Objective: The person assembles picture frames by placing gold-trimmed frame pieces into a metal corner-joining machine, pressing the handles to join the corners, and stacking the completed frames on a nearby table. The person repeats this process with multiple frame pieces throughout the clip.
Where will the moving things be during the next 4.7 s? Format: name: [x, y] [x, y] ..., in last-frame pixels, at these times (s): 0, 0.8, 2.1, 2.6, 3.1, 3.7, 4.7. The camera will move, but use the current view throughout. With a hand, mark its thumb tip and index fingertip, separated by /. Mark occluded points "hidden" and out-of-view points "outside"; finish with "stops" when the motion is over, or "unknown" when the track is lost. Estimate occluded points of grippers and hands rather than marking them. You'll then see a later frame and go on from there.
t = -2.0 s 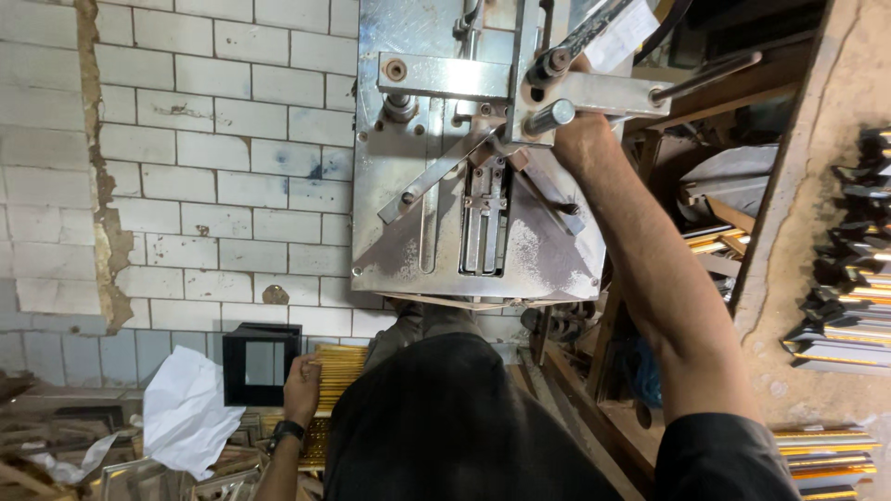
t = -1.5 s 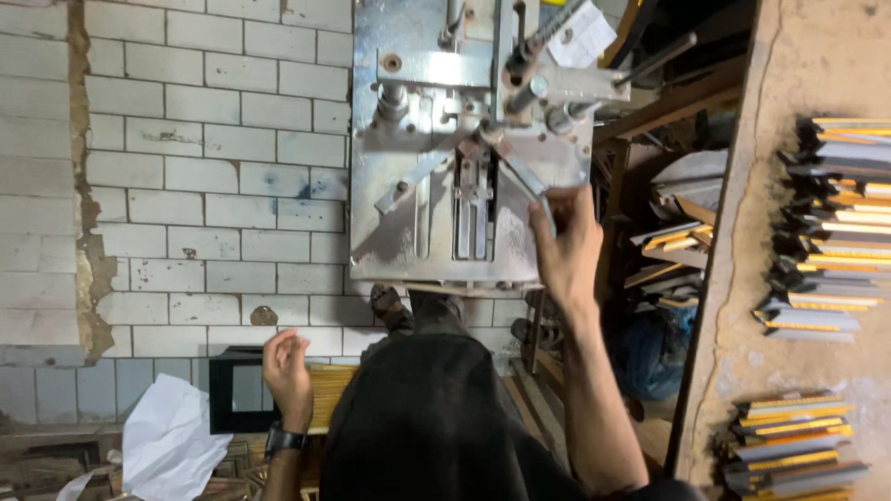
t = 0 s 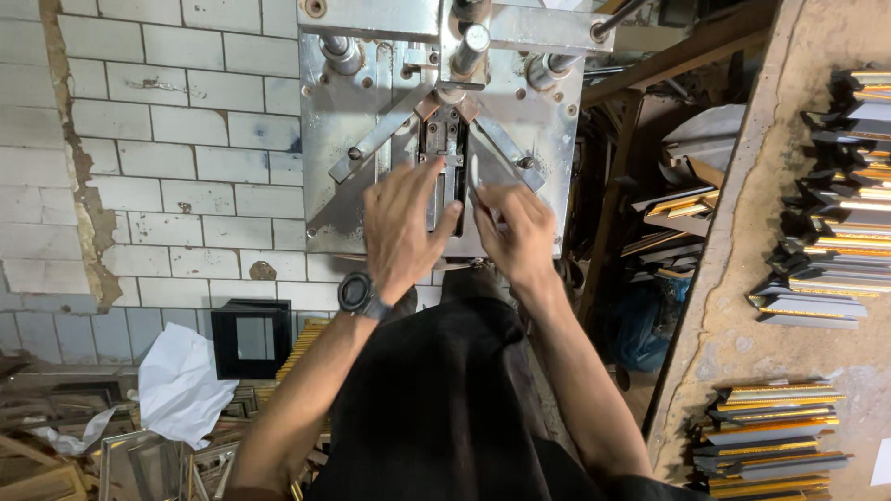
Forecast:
small metal nail strip: [473, 174] [442, 152] hidden hidden hidden hidden hidden
short gold-trimmed frame piece: hidden hidden hidden outside [673, 297] [391, 106] [377, 114]
long gold-trimmed frame piece: hidden hidden outside [740, 499] outside [469, 159] [483, 129]
left hand: [454, 207]/[434, 161] [435, 204]/[430, 193] [693, 327]/[714, 319] [873, 291]/[890, 289] [626, 302]/[634, 284] [376, 143]/[371, 121] [352, 141]/[328, 77]
right hand: [476, 202]/[483, 196] [451, 182]/[451, 164] outside outside [823, 496]/[820, 486] [489, 198]/[493, 165] [602, 174]/[621, 147]

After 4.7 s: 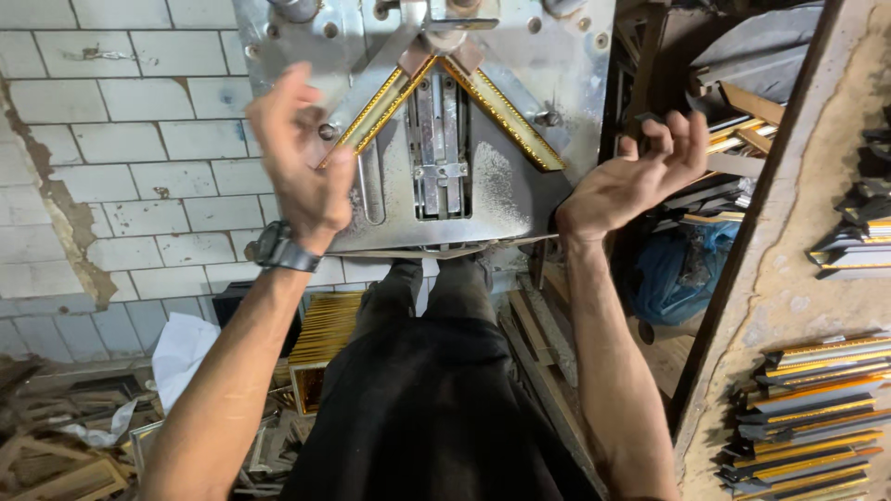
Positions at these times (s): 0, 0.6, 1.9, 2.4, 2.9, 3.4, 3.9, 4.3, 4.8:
short gold-trimmed frame piece: [379, 109] [387, 112] hidden [370, 153] [530, 257] [551, 296] [531, 275] [565, 330] [393, 107]
long gold-trimmed frame piece: hidden hidden outside outside [630, 305] [586, 301] [562, 273] [616, 310] [526, 120]
left hand: [354, 145]/[316, 72] [372, 150]/[341, 99] unknown
right hand: [651, 150]/[675, 114] [508, 149]/[541, 118] outside outside [623, 357]/[635, 301] [579, 356]/[606, 300] [554, 384]/[581, 325] [579, 370]/[604, 302] [549, 171]/[551, 136]

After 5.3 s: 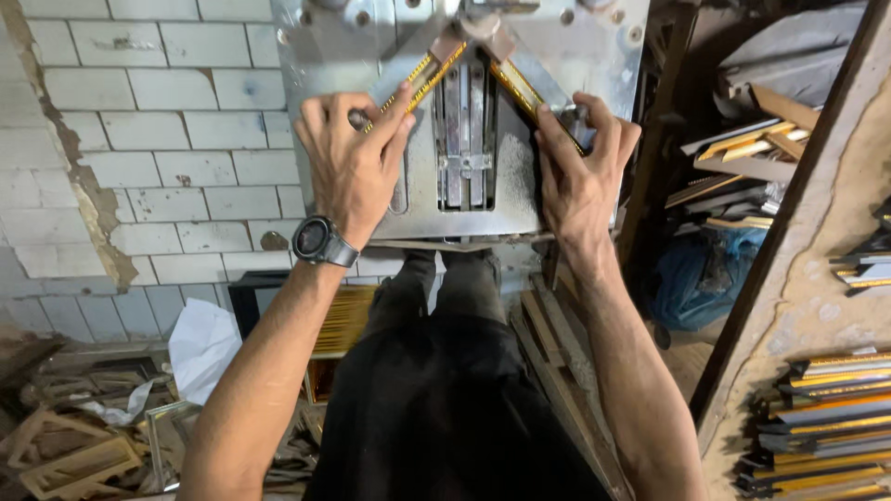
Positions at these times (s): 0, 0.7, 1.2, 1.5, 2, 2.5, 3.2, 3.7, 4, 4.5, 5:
short gold-trimmed frame piece: [415, 86] [420, 82] [415, 67] [421, 101] [397, 86] [480, 215] [480, 215] [480, 215] [480, 215] [444, 263] [454, 260]
long gold-trimmed frame piece: [529, 97] [512, 82] [500, 60] [500, 101] [495, 87] [596, 203] [596, 203] [596, 203] [596, 203] [524, 221] [535, 246]
short gold-trimmed frame piece: hidden hidden hidden hidden hidden hidden outside [571, 325] [435, 365] [410, 319] [458, 187]
long gold-trimmed frame piece: hidden hidden hidden hidden hidden hidden [800, 459] [721, 362] [618, 237] [507, 218] [530, 219]
left hand: [411, 134]/[410, 98] [416, 119]/[415, 85] [413, 98]/[405, 74] [413, 116]/[409, 91] [399, 118]/[391, 94] [829, 367]/[868, 360] outside [569, 353]/[561, 325] [433, 396]/[425, 368] [398, 345]/[378, 330] [430, 228]/[434, 204]
right hand: [538, 148]/[539, 122] [523, 115]/[527, 85] [507, 100]/[527, 94] [511, 117]/[523, 107] [506, 110]/[524, 95] outside [789, 460]/[786, 468] [816, 373]/[836, 367] [639, 282]/[636, 254] [551, 249]/[537, 226] [556, 247]/[567, 230]

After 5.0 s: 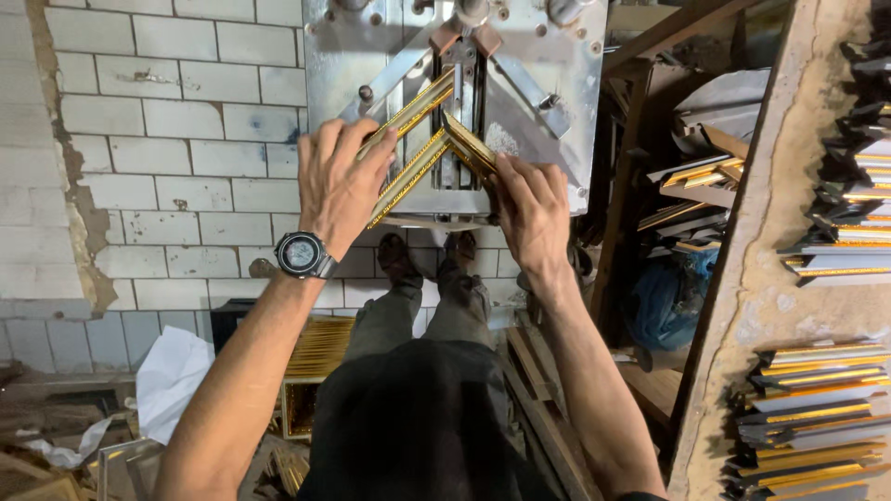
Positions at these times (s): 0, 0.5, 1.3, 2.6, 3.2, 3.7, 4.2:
short gold-trimmed frame piece: [408, 178] [387, 212] stops
long gold-trimmed frame piece: [480, 164] [498, 180] stops
short gold-trimmed frame piece: [411, 111] [405, 86] [386, 96] [335, 174] [372, 162] [407, 80] [421, 82]
long gold-trimmed frame piece: [476, 145] [486, 91] [485, 102] [870, 425] hidden hidden hidden
long gold-trimmed frame piece: hidden hidden hidden hidden outside [509, 118] [504, 84]
left hand: [387, 154]/[389, 125] [395, 122]/[391, 97] [388, 135]/[371, 99] [352, 197]/[344, 171] [377, 185]/[374, 169] [402, 115]/[396, 83] [406, 123]/[407, 99]
right hand: [501, 172]/[509, 152] [497, 129]/[497, 99] [500, 150]/[519, 128] [842, 407]/[856, 409] outside [531, 162]/[537, 128] [516, 121]/[524, 105]

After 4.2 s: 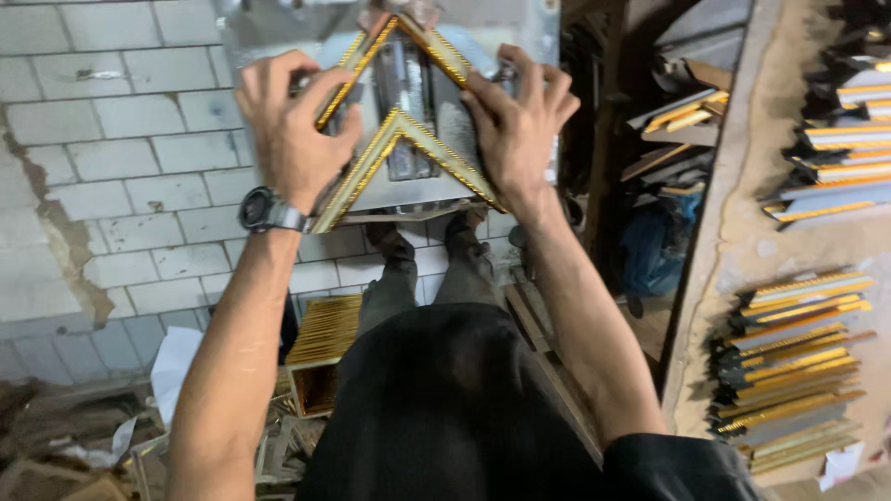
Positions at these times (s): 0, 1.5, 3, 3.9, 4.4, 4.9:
short gold-trimmed frame piece: [358, 171] [358, 171] [315, 293] hidden hidden hidden
long gold-trimmed frame piece: [451, 160] [451, 160] [334, 159] hidden hidden hidden
short gold-trimmed frame piece: [355, 67] [350, 75] [429, 111] hidden hidden hidden
long gold-trimmed frame piece: [445, 58] [429, 67] [455, 242] hidden hidden hidden
gold picture frame: hidden hidden hidden [399, 133] [399, 142] [397, 189]
left hand: [346, 112]/[343, 87] [349, 110]/[343, 84] [322, 167]/[301, 149] [354, 93]/[342, 82] [357, 106]/[346, 101] [330, 89]/[300, 45]
right hand: [464, 97]/[469, 79] [449, 103]/[444, 77] [459, 141]/[441, 104] [447, 78]/[455, 61] [446, 101]/[466, 104] [385, 156]/[377, 108]

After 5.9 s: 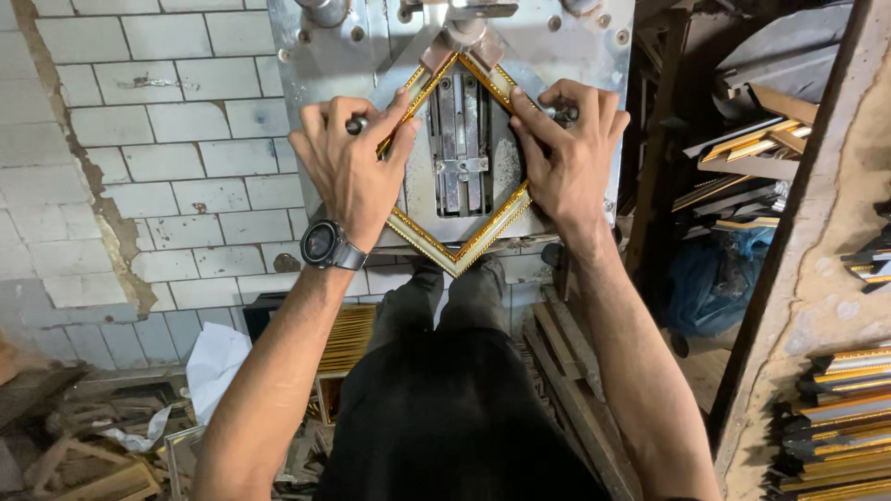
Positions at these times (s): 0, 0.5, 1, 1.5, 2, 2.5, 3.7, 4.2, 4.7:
gold picture frame: [457, 160] [455, 151] [453, 185] [402, 250] outside hidden hidden hidden hidden
short gold-trimmed frame piece: hidden hidden hidden hidden outside outside [355, 123] [362, 90] [367, 96]
long gold-trimmed frame piece: hidden hidden hidden hidden hidden hidden [523, 183] [454, 92] [470, 93]
left hand: [413, 125]/[404, 100] [410, 117]/[400, 98] [410, 156]/[401, 145] [391, 270]/[333, 268] [851, 365]/[860, 344] outside [343, 165]/[332, 127] [348, 131]/[342, 97] [362, 129]/[357, 96]
right hand: [517, 126]/[519, 99] [515, 113]/[521, 91] [509, 156]/[523, 155] [456, 279]/[453, 252] outside outside [537, 250]/[545, 219] [488, 158]/[491, 129] [487, 132]/[477, 92]

